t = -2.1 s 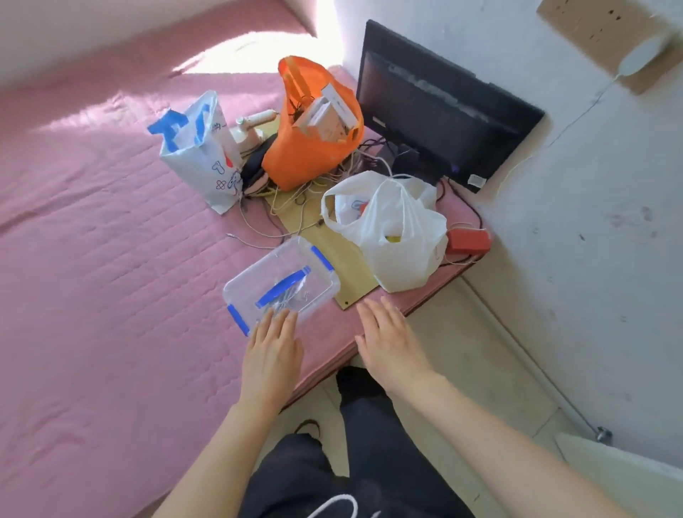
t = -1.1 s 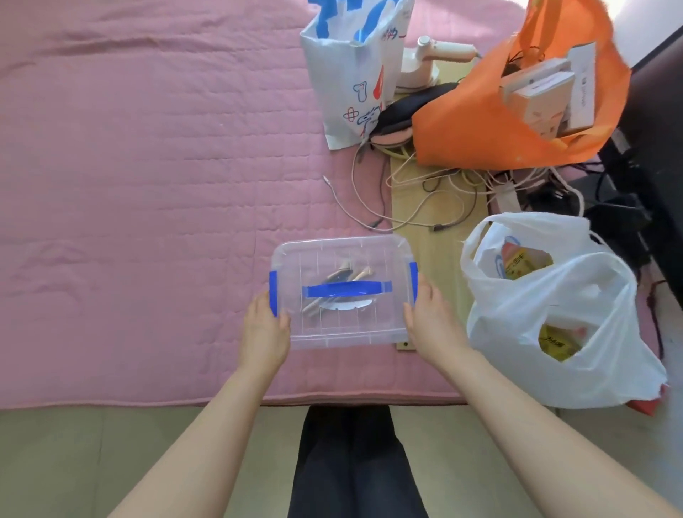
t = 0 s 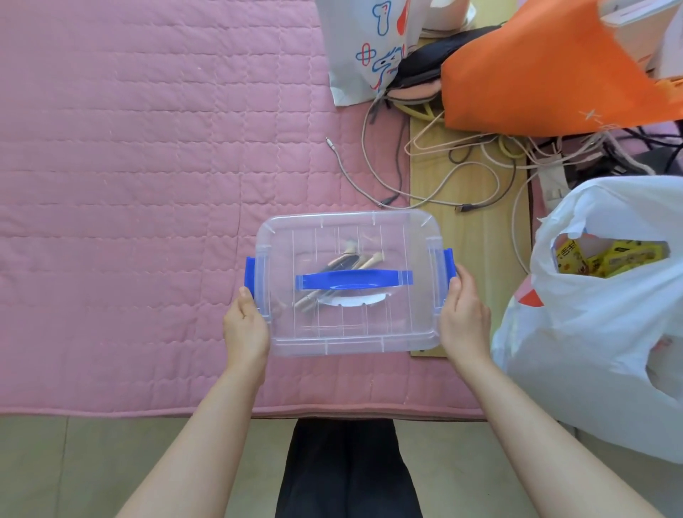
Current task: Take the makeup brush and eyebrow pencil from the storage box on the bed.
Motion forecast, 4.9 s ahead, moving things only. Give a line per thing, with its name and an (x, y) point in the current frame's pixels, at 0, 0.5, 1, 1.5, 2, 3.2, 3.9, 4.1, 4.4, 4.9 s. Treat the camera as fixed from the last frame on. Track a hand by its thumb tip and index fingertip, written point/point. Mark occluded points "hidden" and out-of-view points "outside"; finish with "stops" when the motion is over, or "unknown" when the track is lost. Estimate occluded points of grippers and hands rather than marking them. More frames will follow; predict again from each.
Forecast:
clear plastic lid with blue handle: (352, 281) (354, 281) (354, 281) (356, 276) (355, 170) (341, 180) stops
left hand: (243, 288)/(265, 293) (249, 286)/(234, 266) (338, 300)/(340, 268) (339, 283)/(343, 267) (337, 174)/(340, 161) (323, 185)/(331, 168) (305, 214)/(312, 199) (312, 248)/(321, 232) (320, 277)/(328, 269) (314, 270)/(321, 263)
right hand: (457, 281)/(454, 264) (459, 288)/(471, 267) (372, 304)/(371, 267) (379, 298)/(375, 270) (372, 187)/(375, 167) (355, 181)/(351, 167) (364, 224)/(364, 201) (369, 264)/(367, 244) (373, 288)/(376, 270) (367, 288)/(384, 277)

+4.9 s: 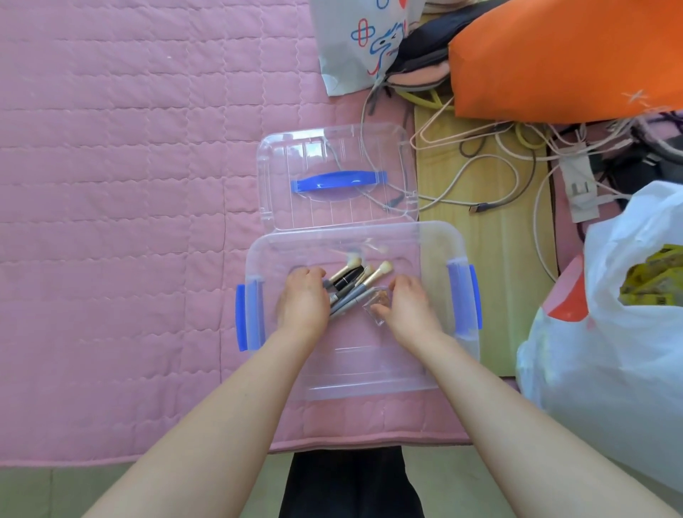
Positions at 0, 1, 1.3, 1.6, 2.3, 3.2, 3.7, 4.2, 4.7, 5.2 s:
small black cosmetic tube: (348, 279) (348, 279) (348, 279) (348, 279) (348, 279) (366, 289) (341, 281) (376, 333) (374, 341) (340, 338)
slim grey eyebrow pencil: (353, 303) (353, 303) (353, 303) (353, 303) (353, 303) (353, 303) (353, 303) (387, 332) (391, 352) (372, 357)
white and brown eyebrow pencil: (326, 298) (326, 298) (326, 298) (326, 298) (333, 324) (359, 331) (370, 311) (377, 276) (369, 285) (405, 307)
left hand: (313, 287)/(320, 278) (314, 298)/(313, 293) (321, 293)/(313, 295) (314, 295)/(313, 295) (318, 288)/(317, 289) (342, 306)/(350, 280) (332, 289)/(330, 286) (363, 330)/(367, 327) (374, 347)/(364, 349) (353, 339)/(362, 343)
right hand: (374, 305)/(393, 291) (366, 299)/(392, 284) (375, 301)/(391, 292) (382, 295)/(392, 284) (348, 300)/(344, 294) (401, 320)/(379, 301) (389, 315)/(383, 314) (389, 291)/(387, 292) (372, 291)/(380, 300) (391, 300)/(395, 313)

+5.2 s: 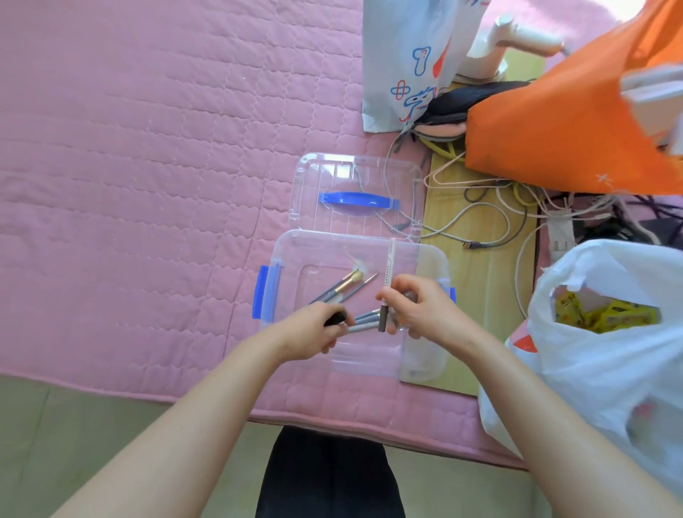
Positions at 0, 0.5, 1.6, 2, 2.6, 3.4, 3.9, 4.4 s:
small black cosmetic tube: (335, 318) (294, 386) hidden hidden hidden hidden hidden hidden
slim grey eyebrow pencil: (357, 328) outside hidden hidden hidden hidden hidden hidden
white and brown eyebrow pencil: (387, 285) (439, 352) hidden hidden hidden hidden hidden hidden
left hand: (345, 323)/(351, 328) (325, 391)/(332, 373) unknown
right hand: (381, 293)/(382, 305) (422, 349)/(426, 371) unknown

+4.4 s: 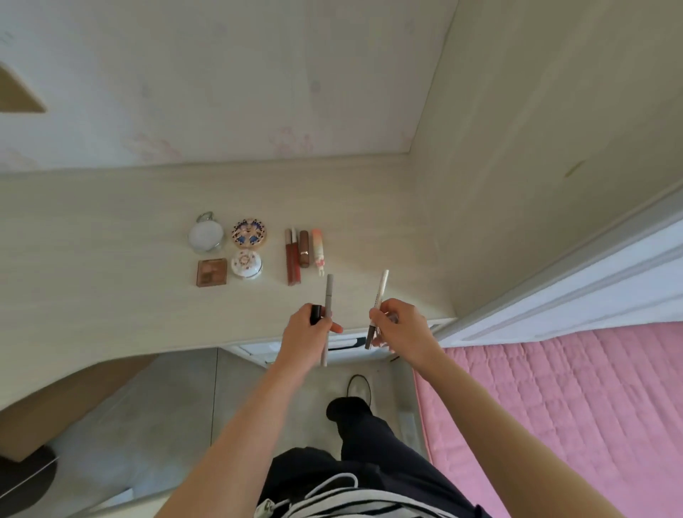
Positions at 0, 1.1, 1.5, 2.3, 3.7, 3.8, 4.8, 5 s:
small black cosmetic tube: (316, 314) (333, 240) (328, 235) hidden (343, 250) stops
slim grey eyebrow pencil: (327, 319) (333, 221) (330, 250) stops
white and brown eyebrow pencil: (377, 309) (353, 237) (336, 248) stops
clear case of pink eyeshadow: hidden hidden hidden hidden (387, 249) (381, 255) (359, 259) (358, 259)
left hand: (327, 315)/(331, 315) (330, 246)/(318, 234) (329, 237)/(314, 225) (342, 244)/(338, 234) (360, 231)/(359, 231) (361, 225)/(361, 229) (354, 232)/(355, 224) (353, 234)/(355, 228)
right hand: (375, 312)/(373, 322) (353, 252)/(358, 258) (352, 243)/(352, 253) (361, 237)/(354, 225) (380, 252)/(383, 241) (378, 256)/(380, 245) (371, 257)/(375, 244) (383, 258)/(385, 247)

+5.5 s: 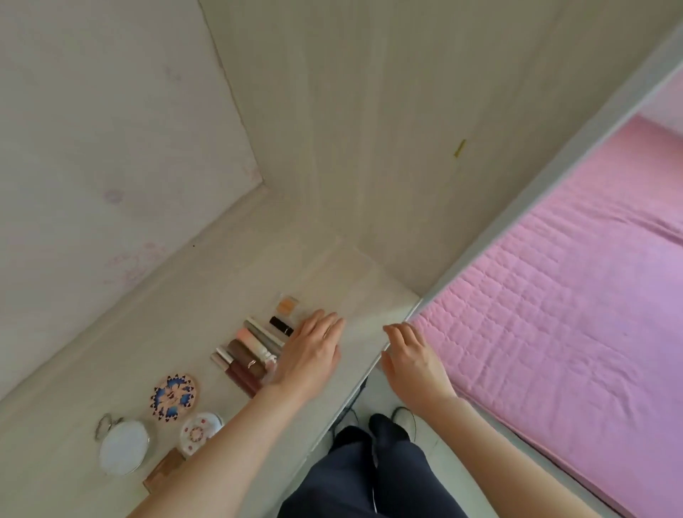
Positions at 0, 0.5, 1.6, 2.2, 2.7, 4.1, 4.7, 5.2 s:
left hand: (334, 350)/(339, 323) (479, 422)/(499, 388) outside outside outside outside outside outside
right hand: (387, 360)/(387, 335) (495, 458)/(527, 425) outside outside outside outside outside outside

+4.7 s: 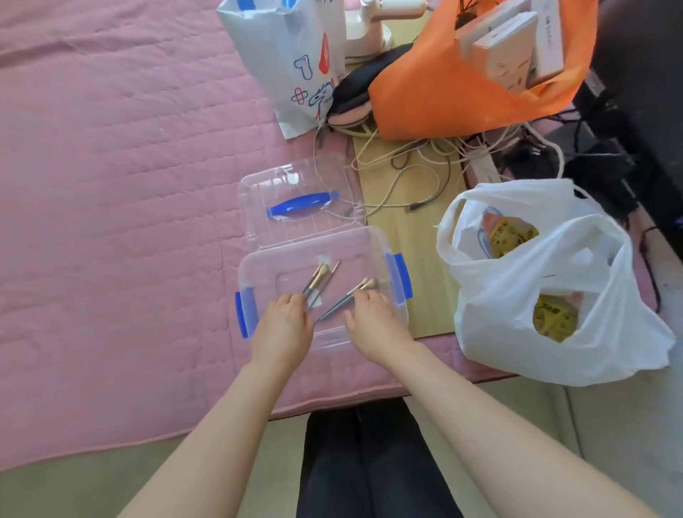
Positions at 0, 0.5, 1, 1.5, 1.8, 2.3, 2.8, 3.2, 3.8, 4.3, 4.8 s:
bunch of one fluffy and two fine makeup brushes: (315, 284) (312, 282) (315, 287) (316, 284) (316, 285) (316, 278) (331, 279) (324, 281) (311, 288) (296, 303) (208, 496)
pair of grey and gold makeup brushes: (347, 299) (346, 299) (348, 301) (350, 301) (352, 301) (351, 296) (345, 291) (351, 297) (355, 296) (351, 301) (317, 444)
left hand: (301, 307)/(304, 299) (296, 290)/(301, 284) (305, 279)/(299, 279) (299, 285)/(299, 282) (316, 285)/(303, 286) (315, 279)/(311, 283) (327, 287)/(323, 284) (332, 288)/(321, 289) (311, 296)/(304, 295) (299, 308)/(308, 307) (223, 487)/(247, 462)
right hand: (349, 309)/(354, 299) (348, 294)/(351, 295) (361, 287)/(356, 302) (351, 294)/(354, 294) (350, 291)/(361, 298) (351, 285)/(357, 292) (341, 284)/(339, 285) (351, 286)/(349, 286) (355, 286)/(349, 289) (349, 289)/(343, 291) (298, 437)/(291, 440)

